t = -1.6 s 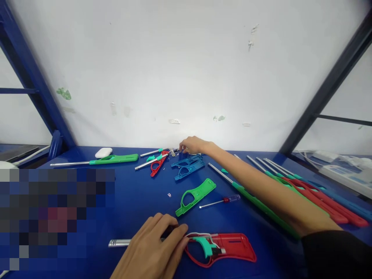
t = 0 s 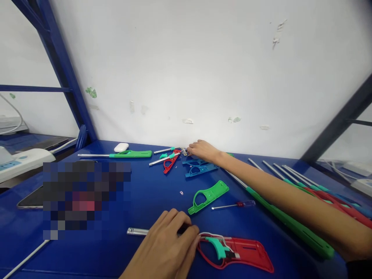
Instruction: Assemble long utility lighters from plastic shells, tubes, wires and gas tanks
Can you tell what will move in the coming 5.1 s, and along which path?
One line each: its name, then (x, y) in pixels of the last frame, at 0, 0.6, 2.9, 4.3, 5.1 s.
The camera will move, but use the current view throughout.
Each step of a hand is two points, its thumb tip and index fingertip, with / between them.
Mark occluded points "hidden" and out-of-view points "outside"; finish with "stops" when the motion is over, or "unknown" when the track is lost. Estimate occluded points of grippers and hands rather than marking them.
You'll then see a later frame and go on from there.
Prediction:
red lighter body with metal tube and teal trigger: (230, 251) (230, 251) (216, 246) (208, 239) (202, 240)
clear gas tank: hidden hidden (230, 234) (210, 247) (207, 247)
left hand: (190, 234)/(196, 241) (190, 233)/(196, 240) (188, 222)/(188, 254) (203, 231)/(205, 267) (202, 239)/(209, 256)

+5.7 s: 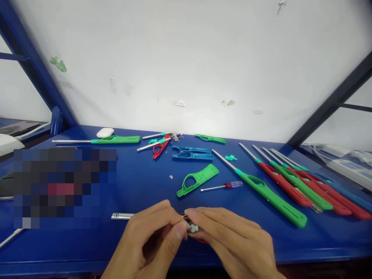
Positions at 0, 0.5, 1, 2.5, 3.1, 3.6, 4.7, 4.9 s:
red lighter body with metal tube and teal trigger: (198, 236) (209, 230) (218, 225) (222, 226) (222, 226) (223, 230) stops
clear gas tank: (192, 227) (192, 231) (258, 198) (235, 210) (234, 211) (234, 215) (233, 218) (234, 219)
right hand: (203, 227)/(185, 220) (210, 238)/(187, 221) (250, 203)/(238, 198) (227, 211)/(223, 210) (226, 214)/(223, 211) (228, 217)/(220, 206) (227, 220)/(216, 202) (227, 219)/(215, 203)

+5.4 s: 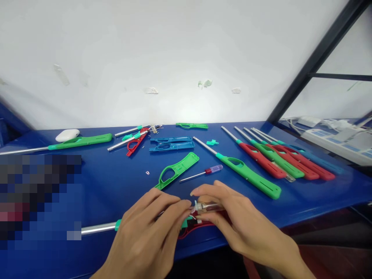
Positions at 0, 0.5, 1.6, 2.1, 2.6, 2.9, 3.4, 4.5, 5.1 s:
clear gas tank: (209, 207) (209, 208) (212, 210) (214, 212) (213, 212) (217, 212) (211, 212) (212, 209) (212, 209)
red plastic cover shell: (135, 143) (135, 143) (135, 143) (135, 143) (135, 143) (135, 143) (135, 143) (135, 143) (126, 129)
left hand: (178, 206)/(193, 210) (179, 208)/(190, 214) (159, 213)/(179, 213) (154, 214)/(183, 212) (152, 224)/(190, 213) (157, 228)/(191, 215) (177, 220)/(192, 215) (170, 225)/(188, 211) (164, 220)/(183, 214)
right hand: (203, 208)/(191, 195) (202, 209)/(190, 197) (209, 212)/(196, 206) (217, 212)/(192, 209) (221, 217)/(203, 215) (221, 226)/(204, 215) (221, 221)/(208, 215) (187, 156)/(177, 154) (128, 138)/(127, 132)

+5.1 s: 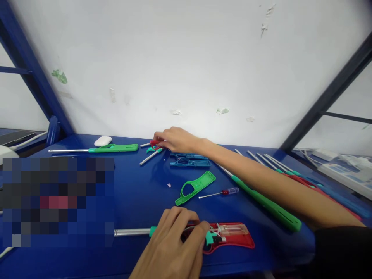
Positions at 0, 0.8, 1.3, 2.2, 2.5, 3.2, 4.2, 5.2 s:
red lighter body with metal tube and teal trigger: (219, 236) (222, 234) (220, 238) (216, 238) (218, 238) (218, 236) (218, 250) (204, 234)
red plastic cover shell: (155, 143) (204, 196) (222, 231) (217, 232) (218, 231) (218, 233) (219, 246) (211, 230)
left hand: (191, 232)/(208, 229) (176, 214)/(190, 189) (165, 226)/(187, 221) (173, 230)/(187, 234) (169, 225)/(189, 233) (162, 232)/(170, 208) (162, 250)/(173, 234) (187, 248)/(194, 226)
right hand: (155, 150)/(154, 144) (215, 184)/(181, 176) (222, 247)/(208, 227) (224, 244)/(207, 232) (223, 242)/(205, 229) (223, 246)/(211, 223) (220, 260)/(208, 232) (166, 167)/(161, 160)

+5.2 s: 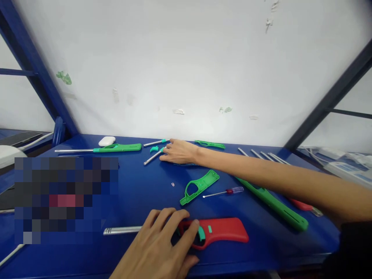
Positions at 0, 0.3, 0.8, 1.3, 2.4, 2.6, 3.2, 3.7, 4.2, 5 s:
red lighter body with metal tube and teal trigger: (209, 232) (204, 227) (201, 233) (199, 234) (199, 230) (199, 230) (198, 229) stops
small screwdriver with red and purple handle: (229, 191) (229, 191) (229, 191) (229, 191) (229, 191) (229, 191) (229, 191) (229, 191) (229, 191) (249, 185)
left hand: (192, 247)/(198, 225) (178, 237)/(195, 224) (193, 240)/(193, 214) (191, 246)/(189, 216) (194, 243)/(190, 214) (194, 244)/(190, 214) (186, 242)/(188, 214) (185, 240)/(187, 213) (187, 237)/(189, 212) (191, 239)/(189, 212)
right hand: (169, 166)/(164, 159) (168, 153)/(167, 151) (172, 165)/(174, 161) (166, 164)/(162, 158) (232, 217)/(226, 225) (232, 220)/(228, 228) (232, 221)/(230, 233) (221, 217)/(241, 234) (219, 212)/(241, 233) (250, 188)/(253, 184)

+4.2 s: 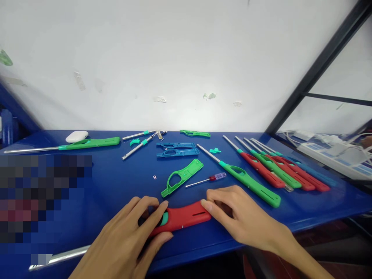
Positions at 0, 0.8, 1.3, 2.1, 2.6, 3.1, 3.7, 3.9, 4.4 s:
small screwdriver with red and purple handle: (212, 178) (229, 171) (251, 191) (246, 190) (242, 191) (232, 184) (218, 178) (215, 185) (216, 193)
right hand: (200, 200)/(221, 217) (230, 174)/(233, 169) (264, 180)/(255, 186) (256, 180)/(250, 185) (248, 183)/(244, 187) (235, 175)/(232, 177) (209, 177)/(208, 153) (217, 177)/(205, 154) (213, 192)/(216, 177)

